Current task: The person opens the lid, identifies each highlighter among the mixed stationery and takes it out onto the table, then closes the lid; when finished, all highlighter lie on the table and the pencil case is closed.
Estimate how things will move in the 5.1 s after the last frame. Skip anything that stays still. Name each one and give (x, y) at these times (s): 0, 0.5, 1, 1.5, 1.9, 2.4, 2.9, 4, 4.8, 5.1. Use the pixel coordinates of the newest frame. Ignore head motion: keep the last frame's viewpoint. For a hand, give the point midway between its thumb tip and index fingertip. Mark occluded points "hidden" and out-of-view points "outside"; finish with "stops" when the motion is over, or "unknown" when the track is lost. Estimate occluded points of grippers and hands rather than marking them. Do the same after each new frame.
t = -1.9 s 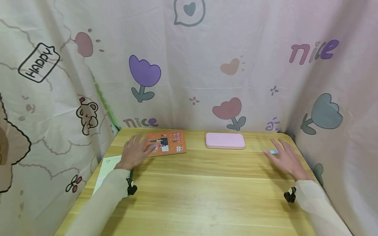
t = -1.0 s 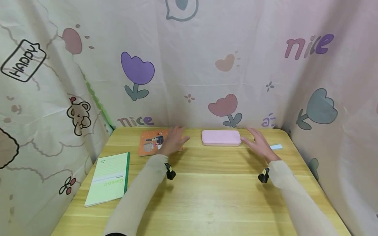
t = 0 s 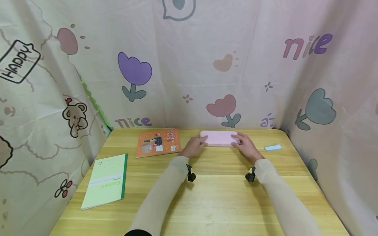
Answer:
pink pencil case: (219, 138) (219, 145) (217, 156) (216, 158) (215, 158) (215, 158) (216, 158) (215, 153) stops
left hand: (204, 140) (203, 147) (199, 159) (199, 159) (204, 162) (204, 160) (202, 150) (197, 154) (195, 165) (195, 166)
right hand: (229, 139) (231, 146) (231, 159) (226, 159) (220, 160) (219, 160) (231, 152) (221, 158) stops

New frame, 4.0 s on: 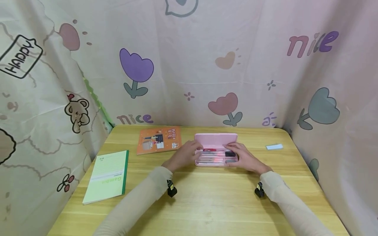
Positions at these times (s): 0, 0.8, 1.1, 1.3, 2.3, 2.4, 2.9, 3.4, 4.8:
orange highlighter: hidden (211, 162) (210, 162) (210, 161) (188, 172) stops
left hand: (198, 152) (196, 163) (195, 164) (196, 163) (175, 173) (174, 175) (175, 177) (184, 166) (185, 169)

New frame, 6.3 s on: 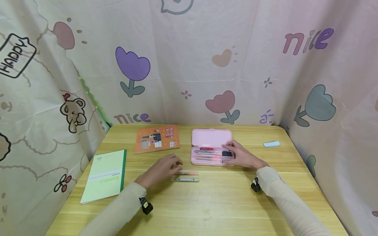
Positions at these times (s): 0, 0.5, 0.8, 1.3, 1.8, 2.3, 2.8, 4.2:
orange highlighter: (208, 159) (208, 159) (208, 159) (208, 157) (195, 166) (186, 187) stops
left hand: (179, 169) (196, 161) (195, 163) (195, 162) (181, 170) (172, 190) (171, 191) (181, 159)

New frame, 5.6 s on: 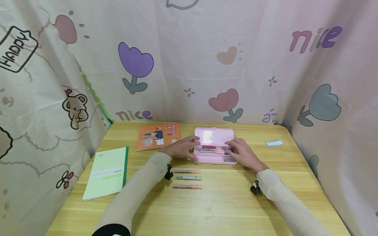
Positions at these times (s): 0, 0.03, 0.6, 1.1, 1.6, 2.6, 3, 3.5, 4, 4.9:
orange highlighter: (212, 151) (212, 151) (212, 152) (211, 151) (219, 150) (226, 171) stops
right hand: (222, 149) (221, 150) (218, 153) (217, 153) (227, 151) (232, 174) (232, 171) (220, 155) (215, 156) (218, 154)

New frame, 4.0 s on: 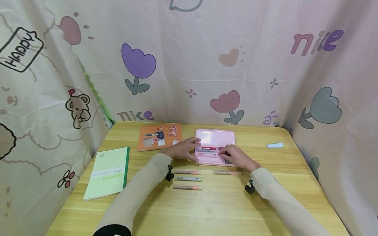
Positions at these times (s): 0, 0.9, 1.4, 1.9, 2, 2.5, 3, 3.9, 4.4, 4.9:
pink highlighter: (211, 154) (213, 153) (230, 172) (229, 182) stops
purple highlighter: hidden hidden (209, 151) (209, 151) (209, 151) (209, 151) (209, 151) (209, 152) (219, 150) (230, 174)
right hand: (216, 157) (219, 156) (238, 174) (237, 185) (237, 185) (237, 182) (226, 155) (214, 154) (226, 154) (239, 178)

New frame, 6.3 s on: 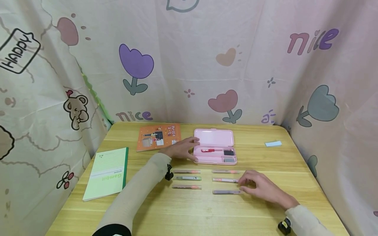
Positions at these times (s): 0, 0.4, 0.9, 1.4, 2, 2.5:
left hand: (196, 153) (196, 153) (196, 153) (196, 153) (190, 143) (187, 138)
right hand: (236, 189) (236, 164) (228, 147) (230, 141) (231, 138) (232, 142)

